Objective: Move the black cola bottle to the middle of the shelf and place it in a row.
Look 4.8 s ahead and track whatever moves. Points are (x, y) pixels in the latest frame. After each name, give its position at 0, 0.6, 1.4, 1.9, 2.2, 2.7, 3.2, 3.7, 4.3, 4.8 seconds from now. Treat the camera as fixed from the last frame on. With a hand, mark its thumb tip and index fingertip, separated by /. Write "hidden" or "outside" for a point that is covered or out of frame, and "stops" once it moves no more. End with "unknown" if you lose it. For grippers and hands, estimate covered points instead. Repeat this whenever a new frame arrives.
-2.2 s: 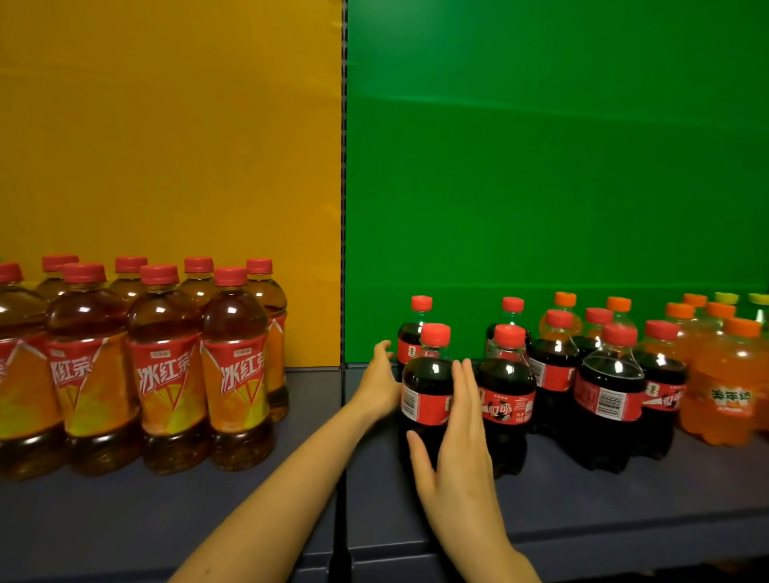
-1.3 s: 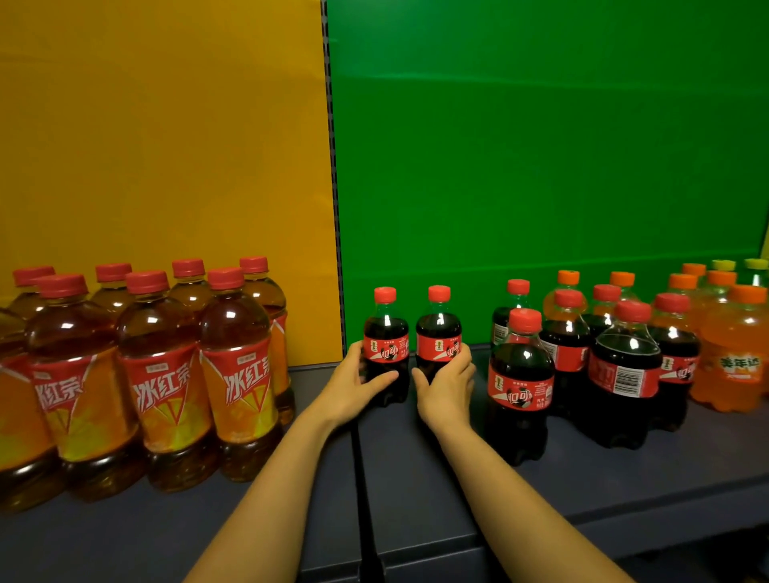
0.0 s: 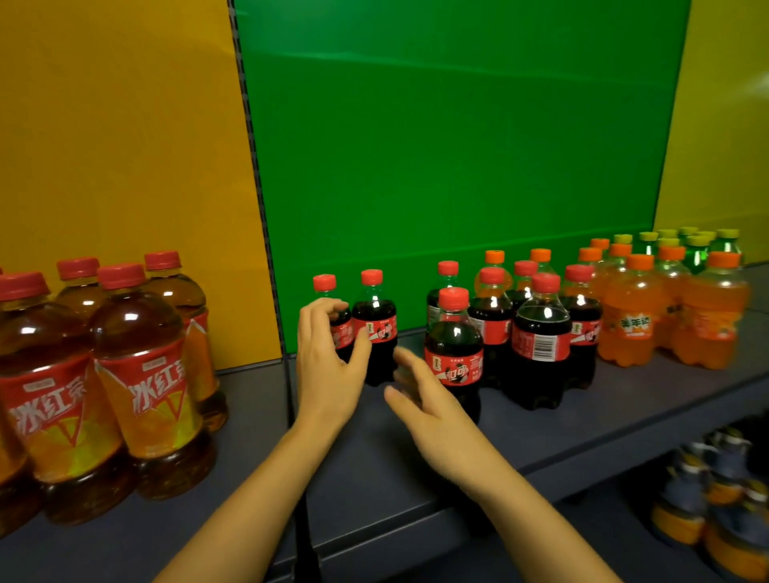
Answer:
small cola bottle with red cap: (454, 358) (450, 364) (382, 371) (344, 363) (340, 359) stops
small cola bottle with red cap: (541, 341) (539, 343) (456, 357) (397, 348) stops
small cola bottle with red cap: (442, 309) (442, 309) (442, 309) (442, 309) (442, 309) (442, 309) (442, 309) (447, 303) (457, 312) (466, 307)
small cola bottle with red cap: (490, 326) (490, 326) (490, 326) (490, 326) (490, 326) (490, 326) (490, 326) (494, 326) (501, 320) (490, 306)
left hand: (366, 325)/(350, 304) (470, 399)/(449, 343) (413, 407)/(375, 351) (368, 392)/(332, 345) (367, 388)/(328, 342) (390, 374)/(381, 331) (466, 364)/(442, 319) (443, 299)/(413, 276) (454, 291)/(421, 275) (437, 293)/(412, 273)
right hand: (383, 385)/(391, 334) (533, 379)/(561, 330) (443, 396)/(448, 341) (390, 386)/(396, 338) (380, 387)/(390, 339) (444, 340)/(444, 327) (475, 319)/(499, 268) (480, 329)/(465, 267) (485, 328)/(463, 276) (466, 314)/(447, 267)

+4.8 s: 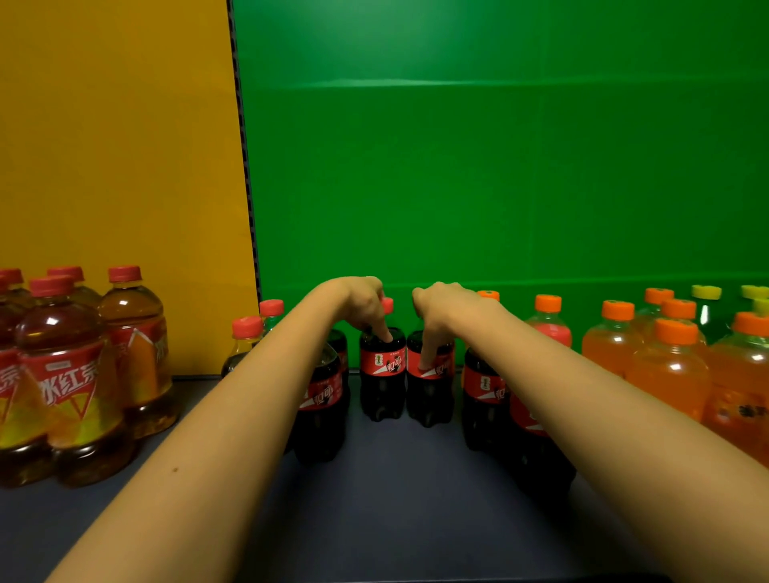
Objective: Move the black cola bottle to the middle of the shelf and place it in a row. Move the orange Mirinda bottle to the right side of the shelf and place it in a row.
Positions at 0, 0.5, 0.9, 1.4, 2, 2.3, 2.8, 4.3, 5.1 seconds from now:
small cola bottle with red cap: (382, 359) (376, 345) stops
small cola bottle with red cap: (429, 362) (423, 345) stops
small cola bottle with red cap: (485, 383) (485, 383) (492, 383) (473, 388) (396, 394) (383, 391) (380, 390) stops
small cola bottle with red cap: (541, 415) (541, 415) (541, 415) (545, 408) (460, 387) (439, 384) (437, 385) stops
orange Mirinda bottle: (487, 334) (487, 334) (487, 334) (487, 334) (487, 334) (487, 334) (487, 334) (487, 334) (501, 342)
orange Mirinda bottle: (547, 321) (547, 321) (547, 321) (547, 321) (547, 321) (547, 321) (547, 321) (547, 321) (540, 346)
left hand: (394, 334)/(383, 307) (398, 305)/(391, 269) (513, 420)/(483, 345) (494, 428)/(462, 363) (413, 433)/(382, 364) (399, 429)/(366, 358) (396, 426)/(356, 351) (524, 377)/(477, 336) (516, 365)/(476, 343)
right hand: (419, 364)/(420, 306) (417, 322)/(428, 270) (523, 375)/(561, 293) (518, 440)/(551, 371) (438, 417)/(465, 358) (415, 412)/(447, 355) (418, 417)/(446, 351) (556, 379)/(559, 327) (516, 375)/(562, 346)

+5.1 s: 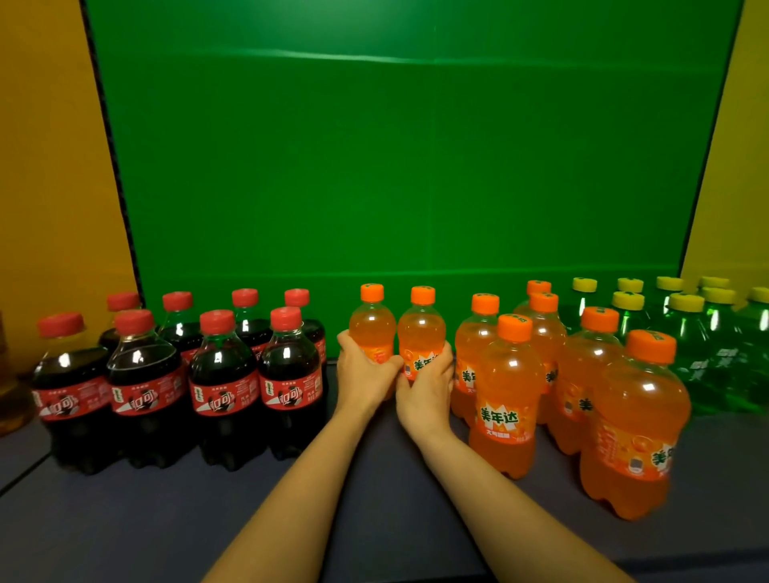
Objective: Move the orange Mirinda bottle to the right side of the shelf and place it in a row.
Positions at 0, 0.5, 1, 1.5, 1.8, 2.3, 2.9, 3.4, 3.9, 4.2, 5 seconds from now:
orange Mirinda bottle: (477, 355) (477, 355) (477, 355) (477, 355) (477, 355) (477, 355) (486, 362) (390, 362) (380, 373) (381, 373) (389, 365)
orange Mirinda bottle: (508, 397) (508, 397) (508, 397) (508, 397) (508, 397) (509, 397) (558, 396) (485, 365) (435, 369) (437, 368) (448, 367)
left hand: (398, 359)/(362, 336) (400, 360)/(354, 336) (400, 372)/(362, 341) (402, 367)/(372, 336) (389, 369)/(352, 328) (470, 389)/(455, 356) (507, 391)/(482, 357) (420, 392)/(386, 360) (411, 400)/(373, 366) (416, 405)/(374, 363) (522, 382)/(517, 343)
right hand: (396, 369)/(446, 338) (401, 369)/(451, 339) (405, 371)/(457, 341) (405, 369)/(459, 339) (405, 371)/(458, 331) (488, 413)/(543, 362) (515, 407)/(557, 365) (451, 370)/(485, 337) (410, 378)/(439, 343) (410, 382)/(440, 355) (621, 278)/(597, 263)

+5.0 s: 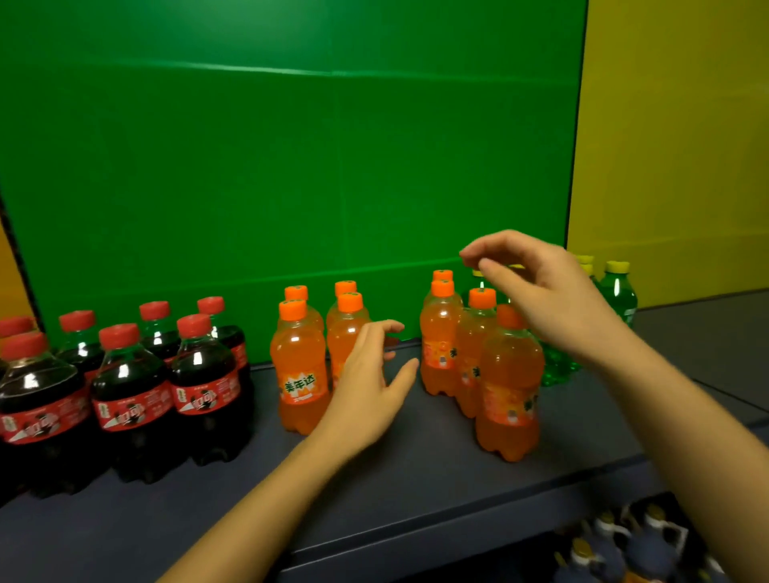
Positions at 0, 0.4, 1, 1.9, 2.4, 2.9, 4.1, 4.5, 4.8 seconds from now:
orange Mirinda bottle: (441, 339) (449, 335) (420, 331) (396, 332) (383, 309) stops
orange Mirinda bottle: (437, 297) (437, 297) (441, 316) (434, 325) (428, 310) stops
orange Mirinda bottle: (477, 351) (477, 351) (477, 351) (477, 351) (477, 351) (478, 334) (413, 355) stops
orange Mirinda bottle: (509, 385) (509, 385) (509, 385) (509, 385) (509, 385) (510, 382) (463, 341) (458, 348) (458, 349)
left hand: (417, 358)/(410, 325) (452, 324)/(427, 299) (429, 316)/(397, 293) (405, 308)/(392, 284) (440, 279)/(423, 255) (489, 324)/(486, 321) (452, 369)/(397, 313) (450, 371)/(386, 312) (435, 385)/(400, 365)
right hand: (474, 261)/(454, 250) (468, 266)/(459, 251) (450, 304)/(434, 282) (436, 312)/(420, 285) (452, 260)/(440, 239) (499, 419)/(518, 336) (446, 369)/(464, 326) (441, 376)/(460, 333) (452, 384)/(466, 332)

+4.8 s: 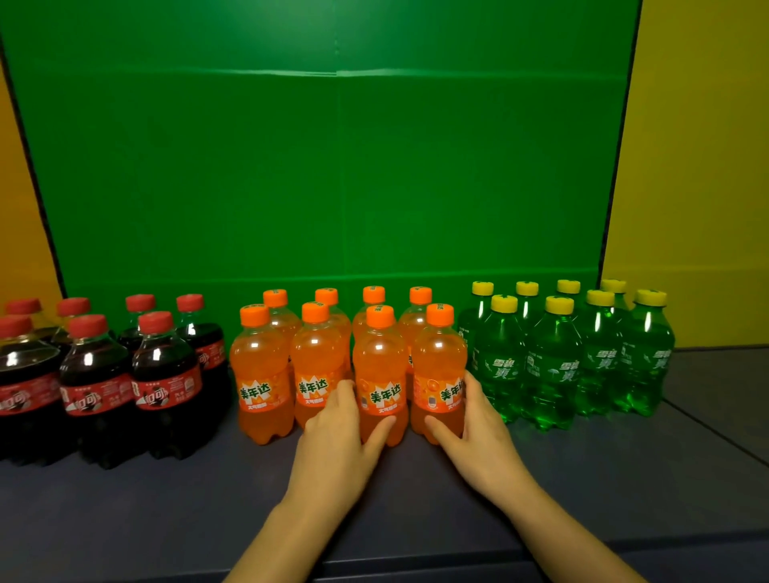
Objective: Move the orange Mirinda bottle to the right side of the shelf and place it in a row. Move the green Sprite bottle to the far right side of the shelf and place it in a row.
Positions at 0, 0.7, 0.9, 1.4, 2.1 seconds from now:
left hand: (396, 412)/(365, 385) (390, 388)/(361, 381) (393, 390)/(368, 401) (553, 411)/(471, 333) (575, 401)/(473, 334)
right hand: (422, 413)/(448, 357) (413, 402)/(438, 355) (438, 404)/(453, 357) (644, 349)/(673, 317) (623, 386)/(626, 339)

